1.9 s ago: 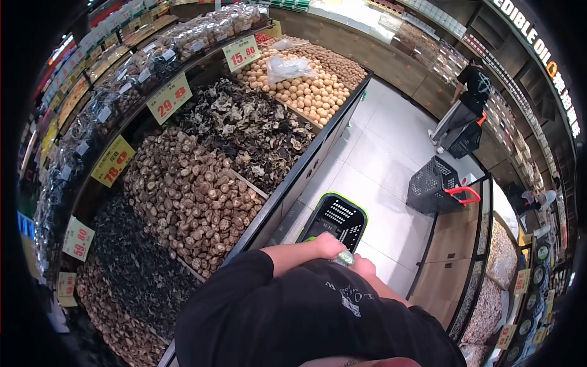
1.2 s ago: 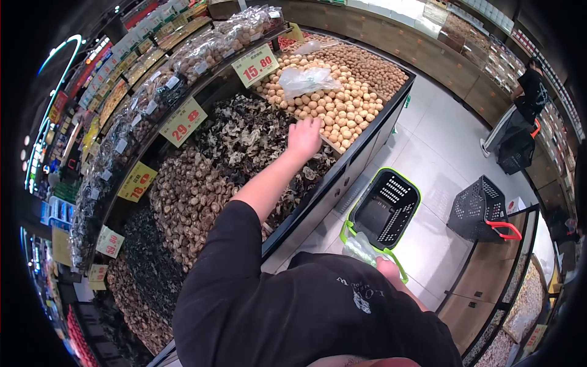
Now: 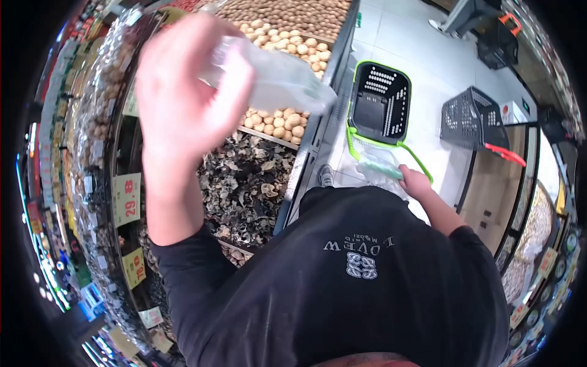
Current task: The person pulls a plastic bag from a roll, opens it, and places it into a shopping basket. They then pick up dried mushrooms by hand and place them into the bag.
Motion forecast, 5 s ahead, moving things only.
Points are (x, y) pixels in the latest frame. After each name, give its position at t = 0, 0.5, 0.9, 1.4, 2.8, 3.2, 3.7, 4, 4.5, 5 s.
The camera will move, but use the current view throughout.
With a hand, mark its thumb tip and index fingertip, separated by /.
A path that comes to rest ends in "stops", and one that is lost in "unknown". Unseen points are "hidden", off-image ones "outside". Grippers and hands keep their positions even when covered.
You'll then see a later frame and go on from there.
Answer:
black shopping basket with green rim and handle: (379, 104) (423, 86) (431, 88) (418, 66) (450, 57) (438, 32) (419, 7) outside outside outside
clear plastic bag: (273, 81) (403, 125) (406, 127) (409, 114) (436, 88) (436, 72) (426, 44) (422, 27) (419, 10) outside
left hand: (253, 47)/(231, 41) (463, 75)/(462, 84) (410, 86)/(397, 85) (408, 73)/(393, 58) (444, 82)/(440, 75) (442, 77)/(440, 71) (434, 44)/(430, 38) (433, 29)/(422, 25) (429, 12)/(419, 12) outside
right hand: (401, 181)/(401, 170) (410, 140)/(405, 129) (418, 120)/(408, 117) (425, 117)/(419, 109) (453, 87)/(451, 81) (455, 81)/(452, 80) (444, 54)/(443, 57) (441, 33)/(441, 37) (438, 10)/(436, 13) outside

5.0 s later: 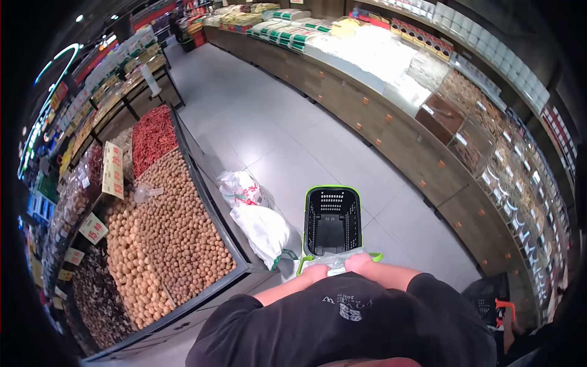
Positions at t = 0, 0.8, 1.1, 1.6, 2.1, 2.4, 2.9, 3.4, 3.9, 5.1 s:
black shopping basket with green rim and handle: (333, 221) (327, 172) (330, 155) (297, 143) (275, 118) (273, 121) (265, 114) (259, 100) (237, 102) (213, 86)
clear plastic bag: (336, 261) (340, 199) (348, 184) (324, 182) (302, 156) (289, 141) (286, 125) (284, 116) (266, 109) (225, 95)
left hand: (333, 278)/(328, 274) (342, 217)/(335, 215) (352, 199)/(344, 199) (355, 74)/(349, 58) (329, 12)/(327, 11) (315, 6)/(312, 5) (325, 22)/(320, 18) (288, 123)/(282, 125) (265, 116)/(262, 119) (222, 99)/(219, 99)
right hand: (350, 269)/(352, 268) (357, 207)/(357, 205) (364, 189)/(364, 189) (345, 180)/(346, 181) (319, 139)/(320, 141) (314, 134)/(315, 136) (304, 122)/(304, 124) (297, 108)/(299, 112) (278, 102)/(280, 105) (237, 90)/(239, 92)

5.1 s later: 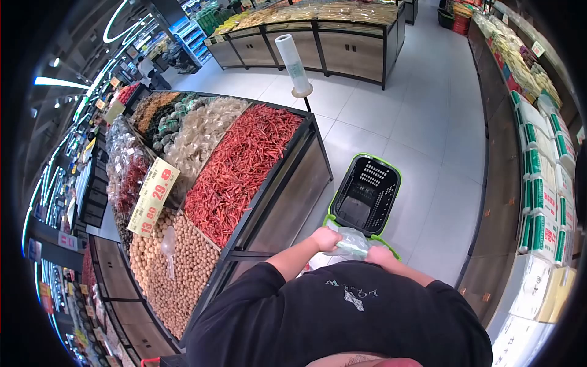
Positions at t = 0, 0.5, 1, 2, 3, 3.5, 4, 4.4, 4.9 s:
black shopping basket with green rim and handle: (365, 195) (365, 157) (358, 123) (351, 89) (328, 83) (313, 63) (291, 71) (276, 71) (267, 67)
clear plastic bag: (349, 243) (361, 204) (373, 154) (371, 100) (347, 85) (330, 66) (318, 74) (301, 75) (282, 73)
left hand: (334, 247)/(334, 242) (344, 212)/(343, 208) (360, 168)/(357, 166) (378, 110)/(371, 117) (353, 91)/(350, 94) (335, 74)/(333, 74) (321, 77)/(318, 76) (301, 78)/(299, 77) (278, 70)/(274, 72)
right hand: (366, 261)/(372, 257) (379, 218)/(382, 219) (388, 156)/(390, 157) (385, 99)/(381, 96) (360, 79)/(360, 80) (343, 64)/(341, 62) (333, 70)/(333, 72) (315, 72)/(317, 74) (294, 74)/(296, 76)

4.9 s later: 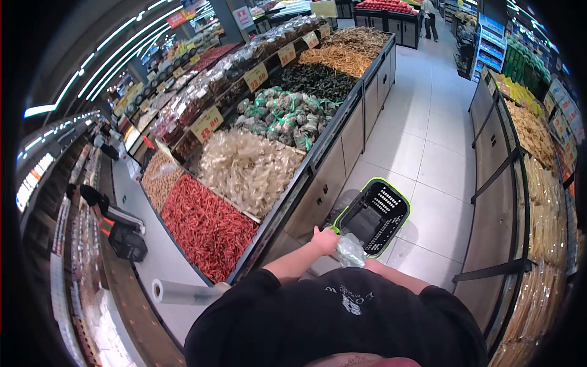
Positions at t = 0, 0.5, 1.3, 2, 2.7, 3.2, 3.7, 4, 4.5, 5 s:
black shopping basket with green rim and handle: (372, 217) (390, 192) (367, 149) (395, 123) (396, 98) (391, 86) (403, 79) (409, 77) stops
clear plastic bag: (349, 250) (365, 229) (359, 189) (380, 153) (386, 118) (389, 103) (394, 93) (397, 89) (400, 93) (401, 93)
left hand: (333, 250)/(335, 242) (348, 217)/(347, 212) (340, 188)/(341, 188) (364, 149)/(363, 151) (379, 117)/(372, 114) (386, 96)/(384, 101) (392, 91)/(390, 94) (399, 83)/(398, 88) (400, 93)/(399, 95) (402, 89)/(398, 89)
right hand: (356, 270)/(363, 268) (373, 245)/(377, 247) (373, 198)/(379, 199) (391, 160)/(396, 161) (396, 120)/(401, 123) (397, 105)/(402, 108) (402, 96)/(405, 99) (405, 94)/(404, 95) (409, 91)/(406, 98) (408, 99)/(406, 103)

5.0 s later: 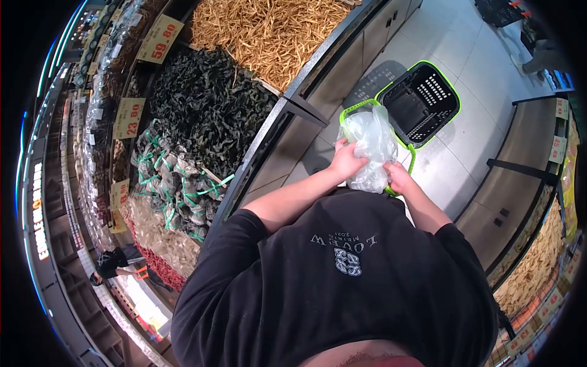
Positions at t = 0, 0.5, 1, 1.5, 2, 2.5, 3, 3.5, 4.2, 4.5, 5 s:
black shopping basket with green rim and handle: (417, 104) (421, 103) (430, 96) (433, 83) (437, 73) (460, 52) (463, 33) (468, 25) (472, 29) (471, 42) (471, 42)
clear plastic bag: (371, 149) (369, 138) (298, 114) (254, 137) (288, 107) (369, 21) outside outside (411, 13) outside outside
clear plastic bag: hidden hidden (292, 123) (251, 142) (283, 109) (372, 17) outside outside (415, 9) outside outside
clear plastic bag: hidden hidden (286, 130) (252, 147) (286, 115) (367, 29) outside outside (415, 10) outside outside
left hand: (365, 161)/(363, 147) (358, 142)/(355, 127) (252, 144)/(254, 125) (241, 196)/(227, 189) (256, 154)/(251, 142) (337, 62)/(333, 47) (361, 7)/outside outside (420, 24)/(415, 12) (422, 8)/outside outside
right hand: (382, 162)/(378, 159) (384, 164)/(388, 154) (376, 180)/(380, 179) (409, 155)/(422, 152) (438, 122)/(450, 127) (453, 108)/(461, 116) (466, 92)/(473, 94) (464, 85)/(467, 87) (442, 89)/(443, 85) (427, 34)/(423, 28) outside

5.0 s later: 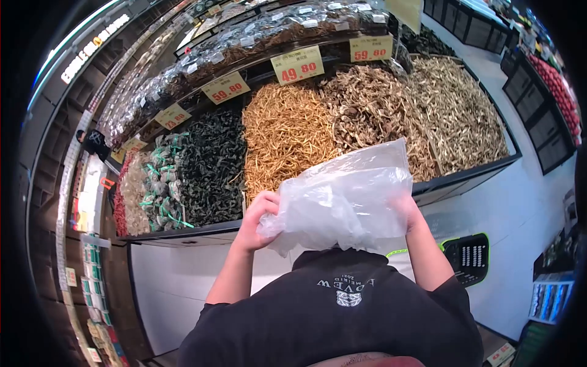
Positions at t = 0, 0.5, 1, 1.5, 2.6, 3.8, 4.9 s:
clear plastic bag: (353, 197) (298, 98) (274, 95) (258, 83) hidden (289, 103) (289, 103)
clear plastic bag: (330, 204) (252, 176) (245, 199) (280, 203) (384, 85) (382, 81) (382, 81)
clear plastic bag: (321, 211) (217, 181) (200, 187) (242, 184) (361, 53) (435, 138) (505, 56)
left hand: (287, 228)/(279, 215) (194, 209)/(189, 208) (193, 203)/(188, 203) (224, 202)/(214, 203) (350, 73)/(336, 56) (389, 171)/(385, 155) (427, 129)/(428, 119)
right hand: (382, 201)/(376, 186) (322, 94)/(321, 94) (284, 65)/(283, 65) (289, 57)/(288, 56) (412, 90)/(409, 88) (466, 121)/(463, 117) (509, 100)/(505, 84)

